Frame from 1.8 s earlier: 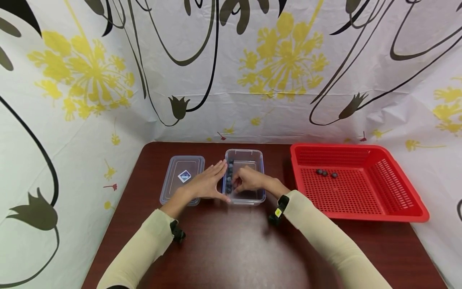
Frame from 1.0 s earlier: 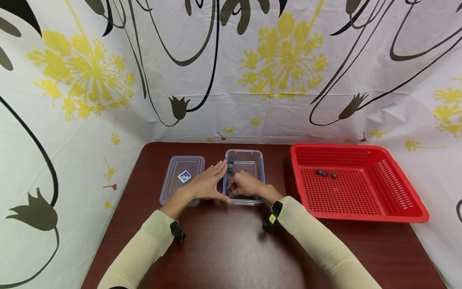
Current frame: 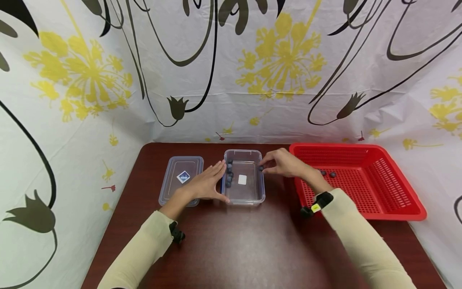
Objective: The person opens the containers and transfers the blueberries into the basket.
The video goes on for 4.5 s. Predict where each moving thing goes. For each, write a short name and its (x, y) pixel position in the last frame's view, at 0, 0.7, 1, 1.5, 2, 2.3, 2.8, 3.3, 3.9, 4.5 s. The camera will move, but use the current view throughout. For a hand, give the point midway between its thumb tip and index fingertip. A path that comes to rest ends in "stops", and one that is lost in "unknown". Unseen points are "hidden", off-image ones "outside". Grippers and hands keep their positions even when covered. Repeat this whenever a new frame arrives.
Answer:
blueberry: (261, 168) (316, 158) (329, 163) (328, 168) (319, 167) stops
right hand: (266, 170) (321, 160) (333, 165) (333, 170) (328, 160) (313, 154) (274, 157) (245, 171) (236, 183) (233, 186)

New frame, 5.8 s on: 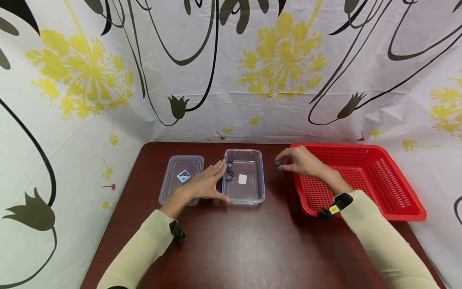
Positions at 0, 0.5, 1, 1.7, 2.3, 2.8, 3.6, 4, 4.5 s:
blueberry: (277, 164) (314, 159) (329, 165) (327, 170) stops
right hand: (282, 165) (318, 161) (333, 168) (333, 168) (301, 152) (263, 159) (238, 178) stops

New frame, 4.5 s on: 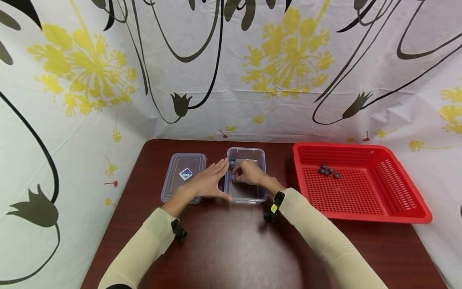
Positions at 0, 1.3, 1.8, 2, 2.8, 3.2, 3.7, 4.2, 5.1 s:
blueberry: (233, 176) (303, 156) (321, 170) (322, 175) stops
right hand: (239, 176) (307, 158) (325, 171) (326, 177) (321, 164) (301, 153) (265, 158) (246, 167) (239, 175)

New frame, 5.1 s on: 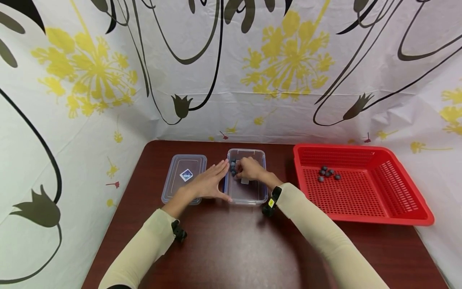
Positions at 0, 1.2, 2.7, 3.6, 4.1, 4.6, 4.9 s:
blueberry: (235, 173) (237, 173) (324, 166) (326, 181) stops
right hand: (240, 176) (241, 171) (329, 168) (331, 175) (307, 161) (268, 161) (252, 164)

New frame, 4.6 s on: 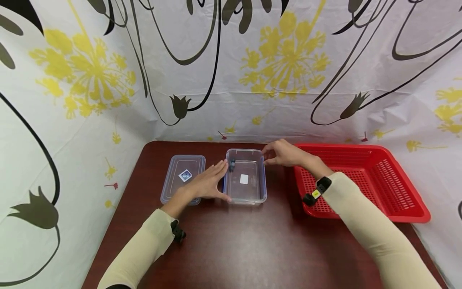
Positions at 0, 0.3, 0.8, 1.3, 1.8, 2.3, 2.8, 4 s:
blueberry: (231, 169) (231, 169) (231, 169) (231, 169) (232, 169) (237, 165) (256, 163) (327, 167)
right hand: (267, 160) (251, 163) (240, 168) (237, 171) (237, 171) (243, 168) (261, 164) (332, 168)

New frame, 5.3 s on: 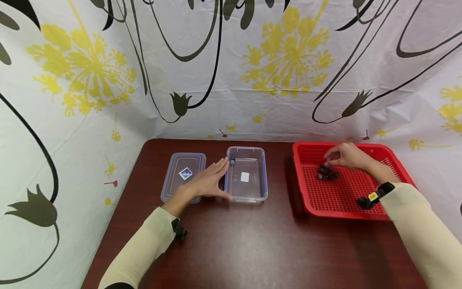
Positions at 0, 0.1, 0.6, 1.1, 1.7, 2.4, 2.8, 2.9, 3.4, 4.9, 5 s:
blueberry: (232, 162) (232, 162) (232, 162) (232, 162) (232, 162) (232, 162) (232, 162) (232, 162) (233, 163) (247, 155) (255, 152)
right hand: (329, 163) (324, 160) (291, 153) (263, 156) (246, 161) (240, 163) (239, 164) (238, 164) (238, 164) (252, 155) (255, 154)

